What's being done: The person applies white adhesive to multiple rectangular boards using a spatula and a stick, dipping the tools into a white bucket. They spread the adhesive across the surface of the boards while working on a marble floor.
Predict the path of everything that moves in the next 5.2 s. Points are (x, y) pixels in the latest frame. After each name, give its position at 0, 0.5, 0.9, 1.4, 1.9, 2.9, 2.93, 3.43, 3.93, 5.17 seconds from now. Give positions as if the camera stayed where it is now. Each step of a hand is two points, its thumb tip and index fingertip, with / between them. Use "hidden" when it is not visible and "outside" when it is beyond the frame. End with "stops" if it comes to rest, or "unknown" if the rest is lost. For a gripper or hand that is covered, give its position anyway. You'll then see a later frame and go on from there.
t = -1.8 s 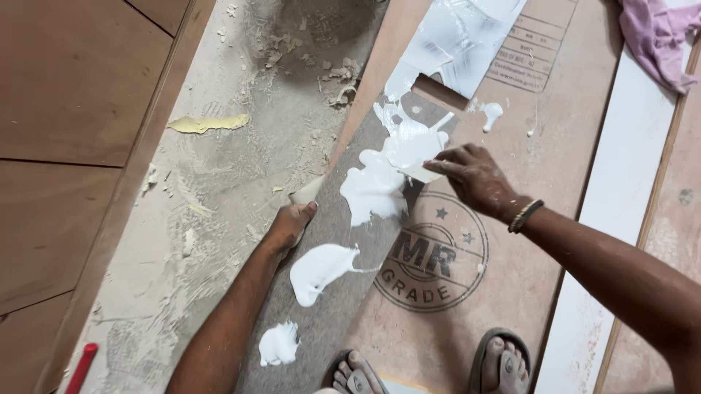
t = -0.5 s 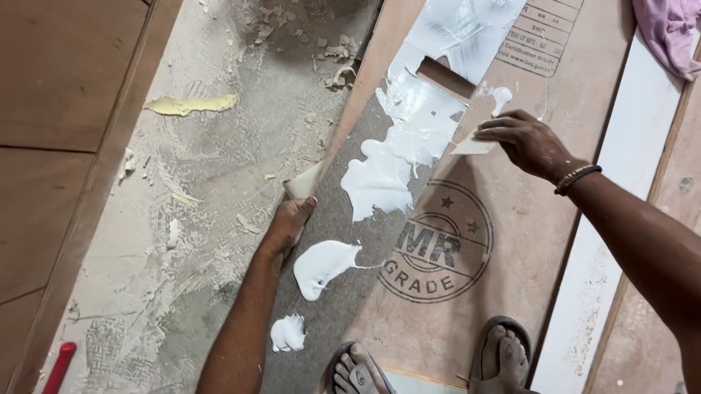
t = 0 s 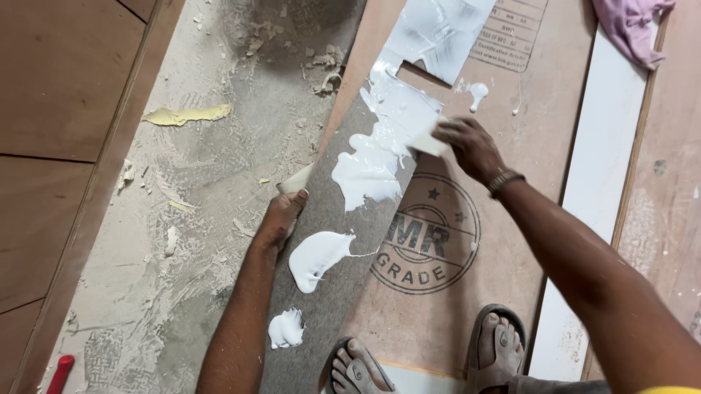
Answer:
long grey notched laminate strip: (367, 184) (368, 188) (371, 190) (373, 187) (371, 196) (342, 221) (340, 220) (353, 251) (338, 278) (345, 290)
small flat white spatula: (428, 142) (437, 131) (418, 97) (376, 68) (389, 119) (320, 206) (331, 209) (419, 151) hidden (407, 174)
left hand: (305, 191)/(315, 198) (309, 196)/(318, 205) (315, 198)/(321, 212) (319, 202)/(324, 212) (318, 207)/(323, 219) (254, 304)/(261, 300) (253, 304)/(260, 300) (254, 323)/(260, 318) (255, 334)/(260, 328) (253, 353)/(259, 352)
right hand: (445, 132)/(429, 128) (454, 129)/(441, 124) (432, 106)/(434, 99) (383, 83)/(378, 71) (397, 137)/(394, 132) (341, 230)/(330, 206) (348, 231)/(337, 207) (430, 166)/(423, 162) (421, 156)/(416, 149) (409, 174)/(406, 163)

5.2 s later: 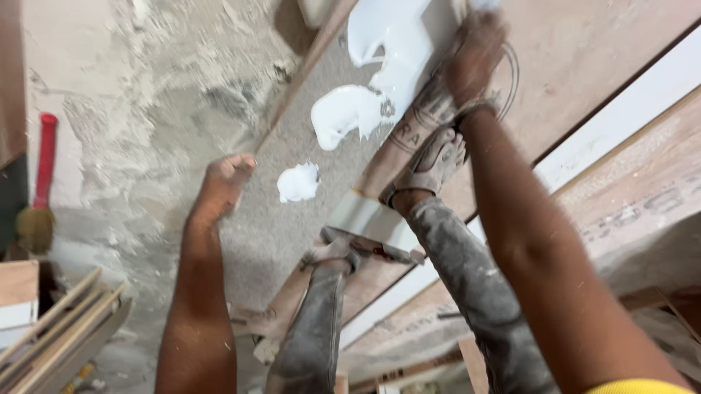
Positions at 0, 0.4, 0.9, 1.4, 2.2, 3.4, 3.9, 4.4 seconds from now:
long grey notched laminate strip: (345, 126) (336, 134) (342, 139) (326, 144) (330, 155) (329, 146) (325, 153) (315, 157)
small flat white spatula: (464, 13) (352, 155) (447, 67) (395, 148) (330, 249) (272, 184) (279, 139) (286, 96)
left hand: (252, 165)/(254, 162) (255, 159)/(257, 155) (267, 210)/(251, 191) (241, 248)/(237, 230) (231, 256)/(244, 248) (216, 259)/(228, 251) (206, 276)/(222, 269) (217, 278)/(232, 272)
right hand: (466, 14)/outside (366, 175)/(358, 145) (450, 84)/(446, 92) unknown

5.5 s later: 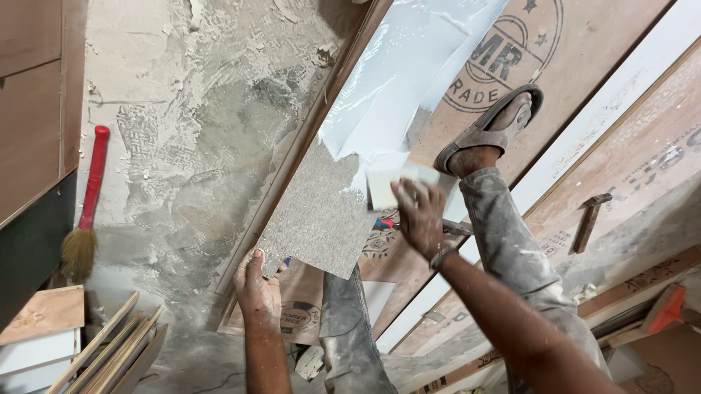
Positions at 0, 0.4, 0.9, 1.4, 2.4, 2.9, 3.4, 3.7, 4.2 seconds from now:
long grey notched laminate strip: (375, 120) (372, 112) (366, 129) (374, 109) (352, 155) (364, 137) (360, 155) (372, 134) (371, 140)
small flat white spatula: (386, 188) (402, 134) (421, 69) (384, 125) (363, 120) (339, 221) (402, 91) (322, 154) (328, 225)
left hand: (257, 250)/(264, 244) (253, 247)/(258, 242) (264, 252)/(267, 245) (274, 235)/(282, 227) (298, 241)/(309, 228) (274, 237)/(286, 226) (280, 247)/(297, 231) (287, 240)/(305, 222) (245, 250)/(289, 213)
right hand: (404, 198)/(394, 179) (474, 124)/(470, 119) (437, 83)/(430, 71) (404, 157)/(397, 134) (370, 128)/(371, 114) (357, 243)/(350, 221) (417, 109)/(418, 90) (340, 166)/(332, 157) (349, 243)/(337, 224)

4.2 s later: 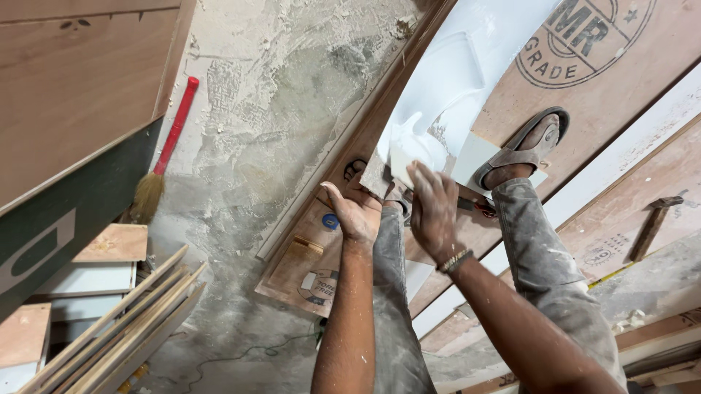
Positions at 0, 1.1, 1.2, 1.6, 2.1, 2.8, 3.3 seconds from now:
long grey notched laminate strip: (451, 93) (452, 96) (446, 103) (454, 91) (437, 102) (428, 108) (428, 111)
small flat white spatula: (403, 165) (379, 151) (357, 179) (424, 103) (403, 202) (420, 189) (477, 63)
left hand: (320, 184)/(359, 161) (322, 187)/(364, 161) (323, 187)/(363, 162) (319, 181)/(352, 155) (317, 180)/(356, 155) (329, 171)/(356, 156) (324, 172)/(355, 155)
right hand: (419, 186)/(413, 163) (396, 183)/(391, 153) (376, 212)/(372, 179) (441, 132)/(432, 107) (435, 208)/(419, 191) (448, 204)/(434, 186) (489, 90)/(485, 66)

